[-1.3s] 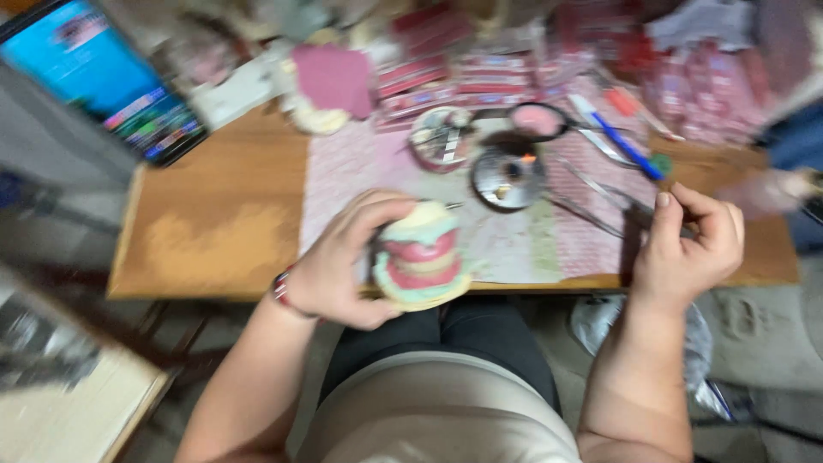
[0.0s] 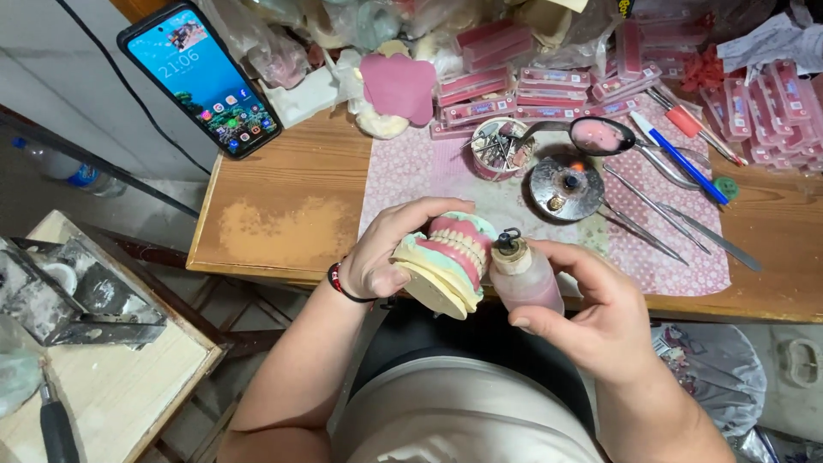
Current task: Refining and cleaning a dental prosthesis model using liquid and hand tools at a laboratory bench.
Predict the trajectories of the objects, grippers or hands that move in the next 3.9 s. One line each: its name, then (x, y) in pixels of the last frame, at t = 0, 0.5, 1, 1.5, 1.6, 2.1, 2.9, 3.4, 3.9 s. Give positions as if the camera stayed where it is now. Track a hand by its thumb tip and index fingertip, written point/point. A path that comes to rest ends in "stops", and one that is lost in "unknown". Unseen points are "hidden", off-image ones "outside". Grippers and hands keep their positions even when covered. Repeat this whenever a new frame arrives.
denture model on articulator: (445, 261) (446, 263) (443, 256) (437, 248) (445, 241) (469, 260) (670, 416) outside outside
plastic alcohol torch bottle: (523, 278) (524, 280) (522, 284) (658, 241) (770, 223) (808, 218) (814, 233) stops
left hand: (405, 274)/(466, 210) (405, 273)/(466, 208) (397, 259)/(458, 203) (393, 271)/(446, 196) (405, 277)/(438, 192) (447, 309)/(454, 214) (604, 455)/(678, 362) outside outside
right hand: (514, 317)/(532, 248) (514, 317)/(533, 252) (513, 322)/(533, 255) (645, 264)/(701, 238) (742, 239)/(815, 221) (794, 227)/outside (769, 386)/(784, 371) outside outside

